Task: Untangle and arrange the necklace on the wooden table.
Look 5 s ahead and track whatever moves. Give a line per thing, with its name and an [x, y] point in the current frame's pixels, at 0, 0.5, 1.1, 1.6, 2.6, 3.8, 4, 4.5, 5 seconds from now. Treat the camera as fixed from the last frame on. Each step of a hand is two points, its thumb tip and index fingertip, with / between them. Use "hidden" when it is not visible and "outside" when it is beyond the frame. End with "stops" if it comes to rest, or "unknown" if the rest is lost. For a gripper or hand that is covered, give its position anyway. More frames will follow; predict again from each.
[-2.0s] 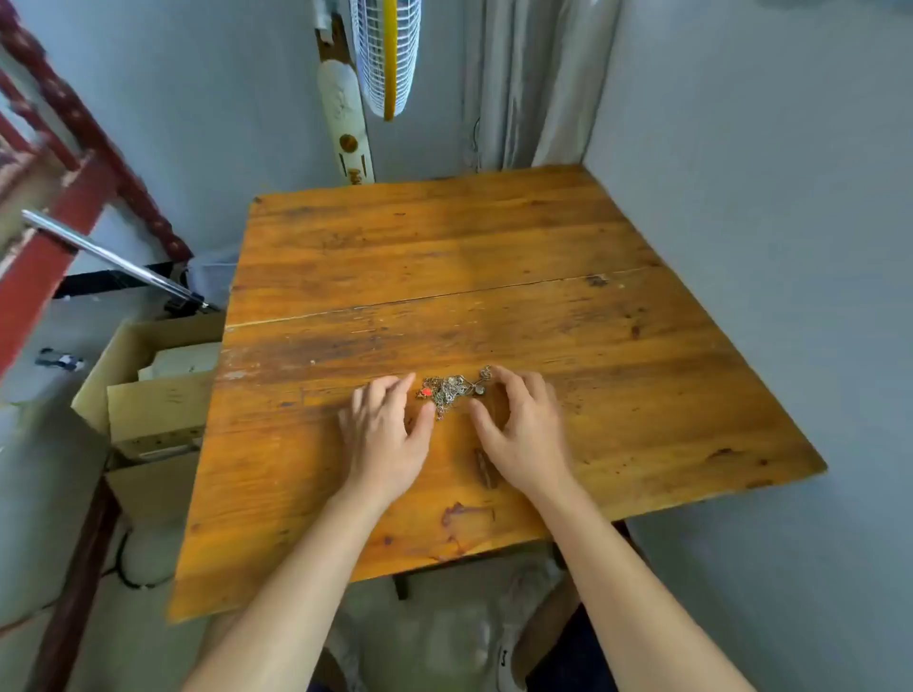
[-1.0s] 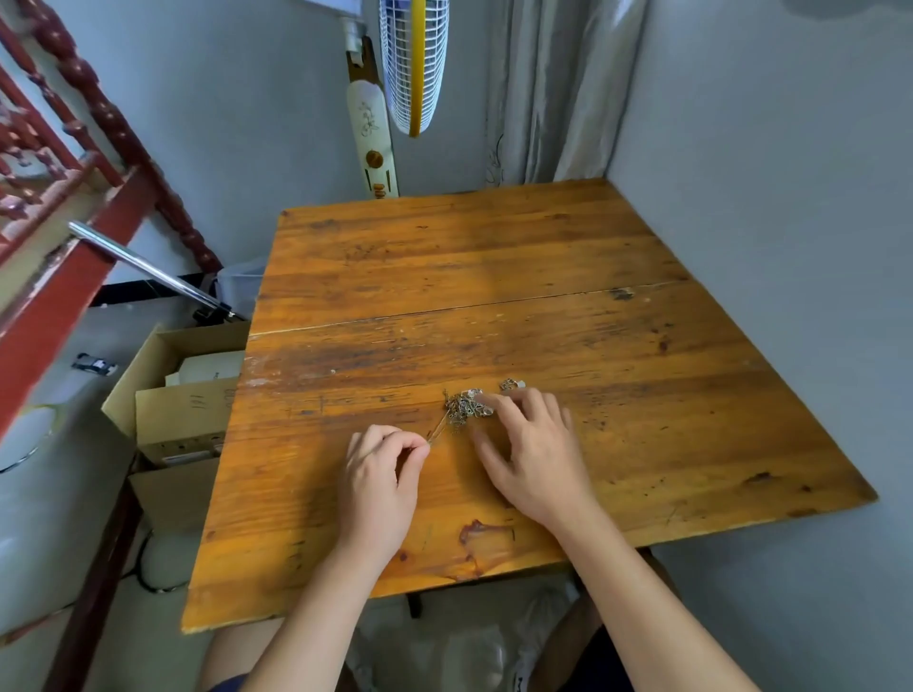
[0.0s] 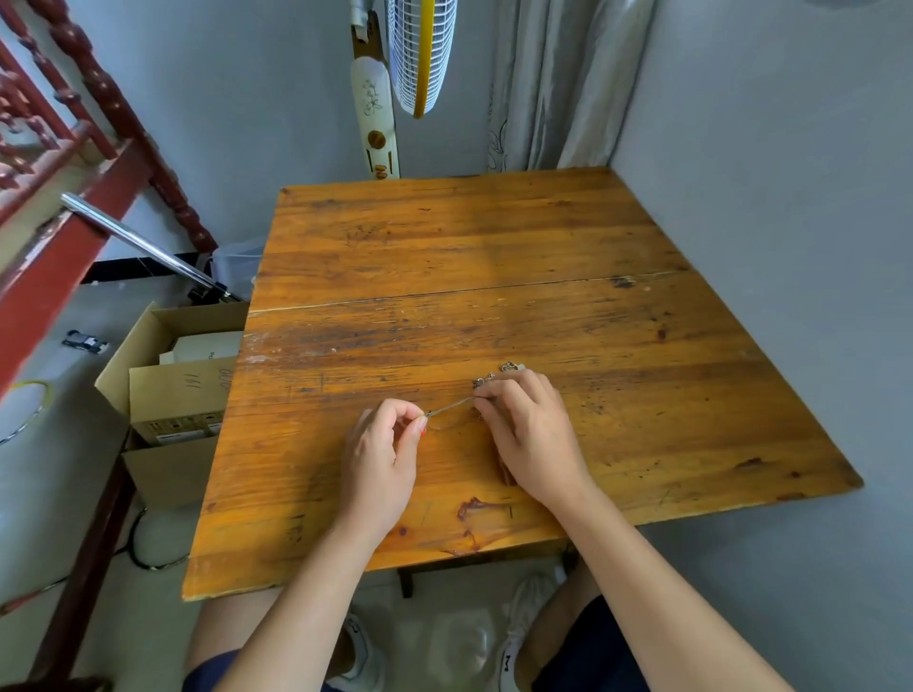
gold necklace with red pendant: [448, 411] [433, 405] [450, 406] [479, 403] [445, 404] [412, 414] [410, 417] [397, 418] [400, 414]
silver necklace with pale blue pendant: [491, 386] [502, 386] [504, 388] [508, 382] [512, 386] hidden hidden hidden [534, 396]
silver necklace with gray round pendant: [496, 380] [505, 380] [505, 382] [511, 375] [513, 379] hidden hidden [519, 382] [519, 382]
silver necklace with small charm: [493, 384] [504, 386] [507, 390] [512, 382] [515, 386] hidden hidden hidden [537, 389]
left hand: [417, 421]/[422, 420] [381, 408]/[384, 400] [428, 420]/[414, 398] [457, 410]/[456, 411] [404, 395]/[400, 381] [405, 423]/[393, 418] [397, 425]/[392, 423] [365, 410]/[358, 390] [382, 402]/[376, 388]
right hand: [483, 402]/[482, 392] [555, 369]/[550, 362] [511, 399]/[515, 367] [517, 387]/[519, 385] [531, 382]/[539, 354] [508, 390]/[508, 389] [514, 389]/[515, 386] [498, 419]/[501, 401] [427, 420]/[422, 411]

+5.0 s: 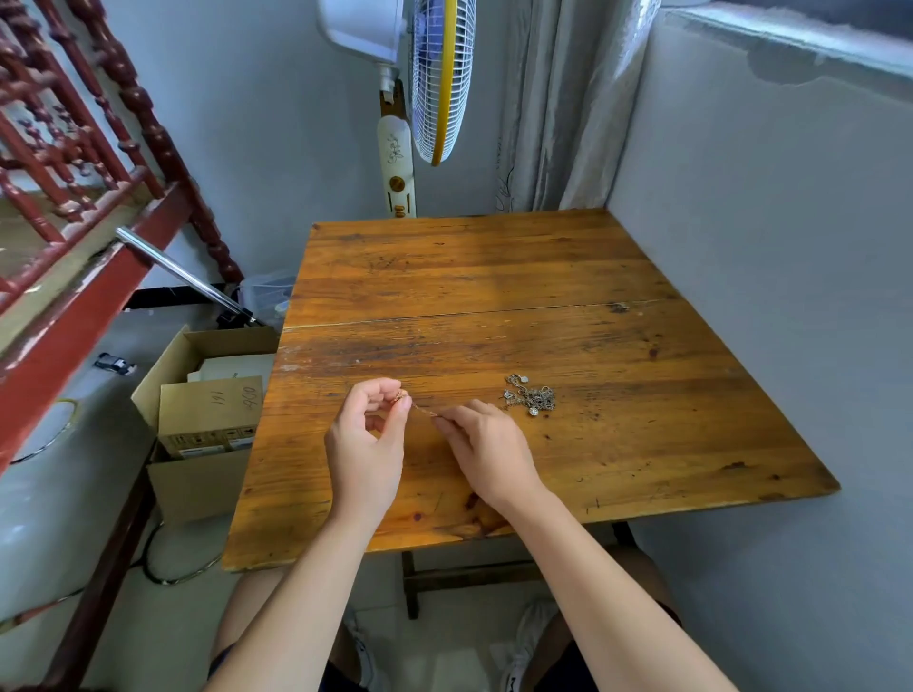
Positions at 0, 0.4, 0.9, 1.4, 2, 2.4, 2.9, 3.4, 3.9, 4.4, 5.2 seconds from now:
gold necklace with red pendant: [419, 408] [426, 397] [429, 392] [398, 387] [404, 396] stops
silver necklace with pale blue pendant: [534, 401] [534, 401] [534, 401] [534, 401] [534, 401] [538, 397] [510, 436] [499, 442] [506, 421] [498, 435] [495, 434]
silver necklace with gray round pendant: [522, 392] [522, 392] [522, 392] [522, 392] [522, 392] [522, 392] [512, 408] [511, 412] [530, 412] stops
silver necklace with small charm: [538, 398] [538, 398] [538, 398] [538, 398] [538, 398] [538, 398] [540, 415] [544, 418] [547, 422] [543, 425] hidden
left hand: [404, 398]/[399, 385] [386, 395]/[381, 383] [344, 391]/[333, 375] [317, 404]/[323, 385] [491, 396]/[486, 385] [544, 413]/[536, 402] [484, 463]/[484, 463] [473, 449]/[480, 448] [449, 434]/[455, 424] [457, 440]/[460, 421] [455, 438]/[460, 431]
right hand: [441, 419]/[436, 412] [476, 401]/[465, 391] [532, 382]/[516, 357] [489, 373]/[484, 364] [547, 407]/[553, 384] [564, 412]/[550, 385] [562, 413]/[567, 387] [518, 445]/[514, 426] [589, 399]/[582, 406] [546, 430]/[546, 395] [546, 421]/[549, 401]

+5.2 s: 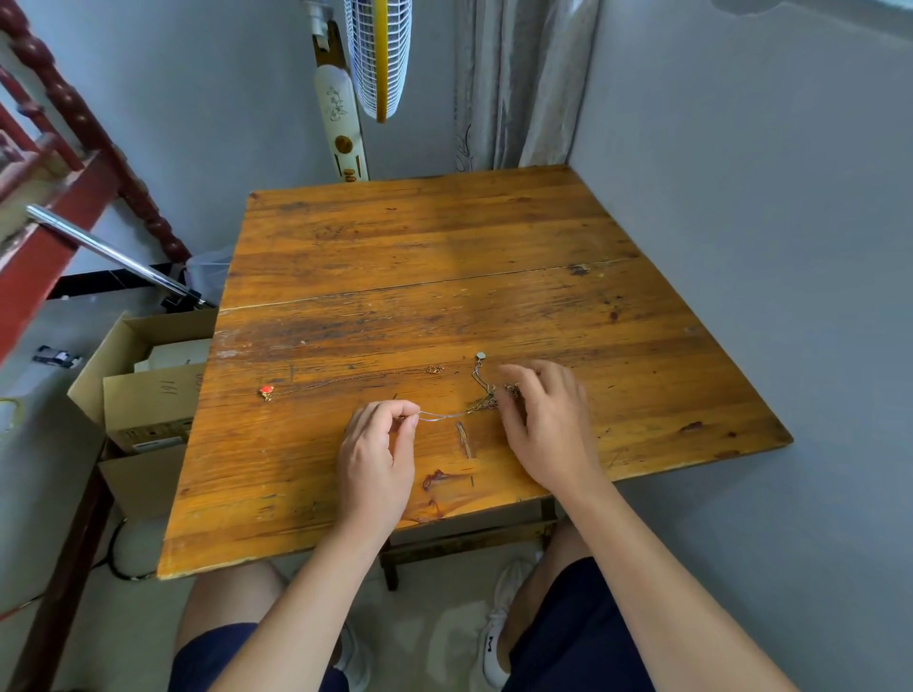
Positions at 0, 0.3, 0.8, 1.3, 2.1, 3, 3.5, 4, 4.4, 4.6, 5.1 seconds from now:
silver necklace with pale blue pendant: [445, 414] [439, 419] [445, 414] [434, 413] [435, 402] [409, 418] [407, 406] [407, 388] [368, 395] [341, 410] [325, 454]
silver necklace with small charm: hidden hidden hidden hidden [530, 411] [551, 394] stops
left hand: [407, 419]/[412, 412] [415, 423]/[421, 416] [407, 420]/[413, 410] [398, 414]/[403, 405] [362, 406]/[365, 397] [391, 408]/[387, 402] [394, 409]/[388, 401] [352, 400]/[350, 391] [295, 409]/[277, 390] [281, 405]/[267, 389] [279, 419]/[275, 410]
right hand: [503, 394]/[505, 373] [461, 420]/[456, 390] [474, 400]/[470, 390] [465, 407]/[467, 421] [526, 398]/[535, 387] [428, 413]/[426, 407] [427, 405]/[428, 405] [498, 337]/[488, 374] [443, 360]/[437, 372] [415, 378]/[411, 391] [407, 404]/[405, 398]

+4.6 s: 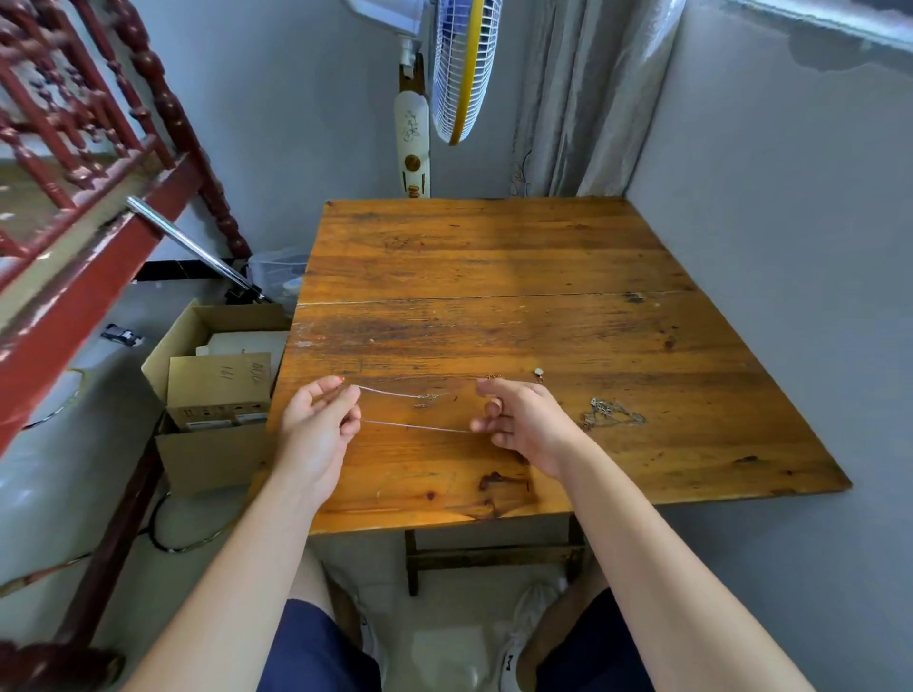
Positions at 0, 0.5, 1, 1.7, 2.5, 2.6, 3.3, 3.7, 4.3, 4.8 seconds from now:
silver necklace with pale blue pendant: [411, 405] [390, 444] [376, 436] [404, 407] stops
silver necklace with gray round pendant: [539, 377] [539, 377] [539, 377] [539, 377] [539, 377] [539, 377] [615, 402] [608, 404] [598, 413] [601, 417]
left hand: [358, 394]/[345, 378] [352, 407]/[349, 399] [347, 407]/[343, 400] [324, 406]/[323, 402] [521, 392]/[514, 367] [532, 375]/[528, 352] [549, 374]/[551, 377] [518, 379]/[524, 377] [530, 386]/[534, 386] [533, 407]/[527, 405]
right hand: [481, 383]/[476, 395] [469, 407]/[466, 402] [408, 430]/[414, 427] [488, 390]/[494, 390] [608, 413]/[616, 395] [613, 412]/[616, 399] [642, 400]/[636, 402] [618, 411]/[623, 393] [603, 416]/[597, 409] [631, 402]/[623, 392]

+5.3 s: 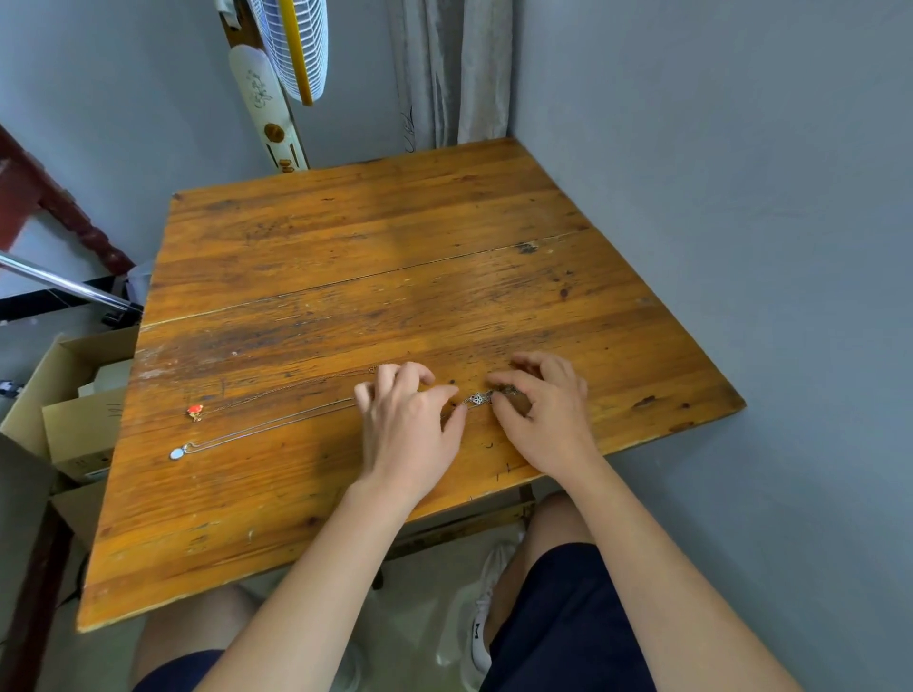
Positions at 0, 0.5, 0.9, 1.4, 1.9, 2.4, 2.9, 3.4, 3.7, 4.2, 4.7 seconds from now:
silver necklace with gray round pendant: [468, 401] [476, 397] [479, 400] [440, 413] [444, 417] [442, 411] [451, 405] [424, 405] [419, 388] [403, 429] [420, 403]
silver necklace with small charm: [489, 395] [507, 385] [515, 386] [510, 385] [476, 403] [489, 386] [525, 375] [534, 368] stops
left hand: [462, 403]/[455, 389] [456, 397]/[452, 393] [459, 404]/[456, 405] [408, 430]/[408, 434] [422, 426]/[423, 427] [416, 424]/[418, 426] [442, 406]/[441, 403] [412, 387]/[421, 383] [418, 385]/[424, 371] [387, 437]/[355, 413] [362, 447]/[362, 441]
right hand: [495, 394]/[488, 376] [528, 363]/[523, 358] [545, 354]/[538, 351] [494, 388]/[493, 367] [484, 397]/[485, 403] [511, 369]/[506, 380] [553, 335]/[540, 322] [516, 360]/[514, 342] [438, 406]/[432, 380] [460, 383]/[456, 378] [500, 339]/[490, 343]

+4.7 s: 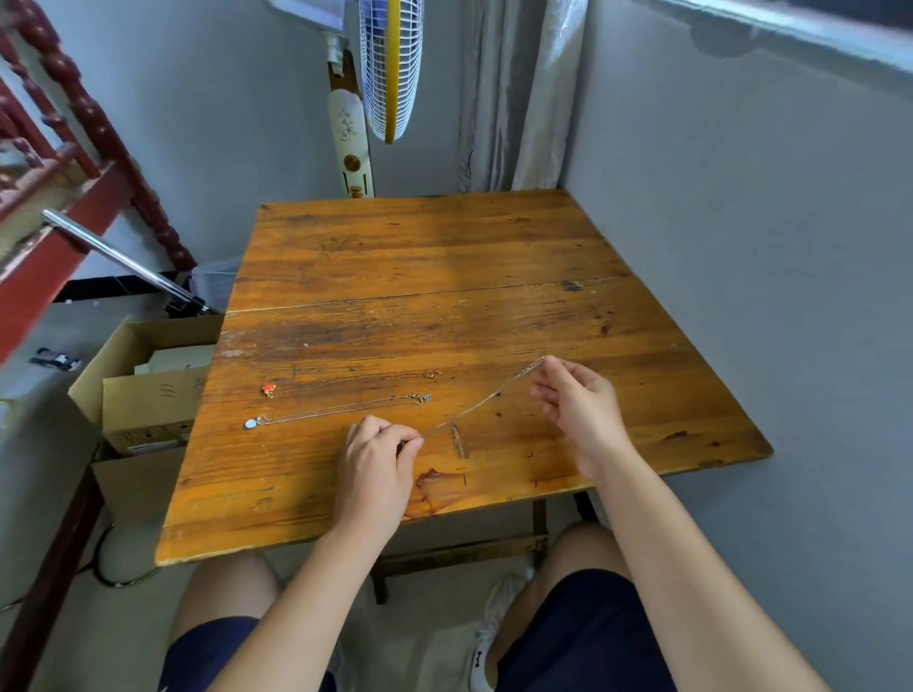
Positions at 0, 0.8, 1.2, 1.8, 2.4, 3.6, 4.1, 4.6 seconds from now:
silver necklace with gray round pendant: [476, 404] [363, 421] [360, 440] [341, 436] [340, 437] [355, 426] stops
silver necklace with small charm: [569, 395] [569, 395] [569, 395] [569, 395] [569, 395] [548, 403] [496, 418] [510, 414]
left hand: [414, 440]/[413, 435] [273, 409]/[277, 402] [341, 387]/[347, 384] [286, 412]/[288, 409] [266, 436]/[262, 429] [546, 389]/[548, 385] [491, 399]/[496, 392] [486, 418]/[493, 403]
right hand: [551, 358]/[540, 361] [479, 404]/[487, 414] [448, 410]/[445, 395] [432, 381]/[418, 436] [427, 399]/[439, 398] [615, 402]/[607, 388] [524, 416]/[515, 393] [558, 383]/[555, 383]

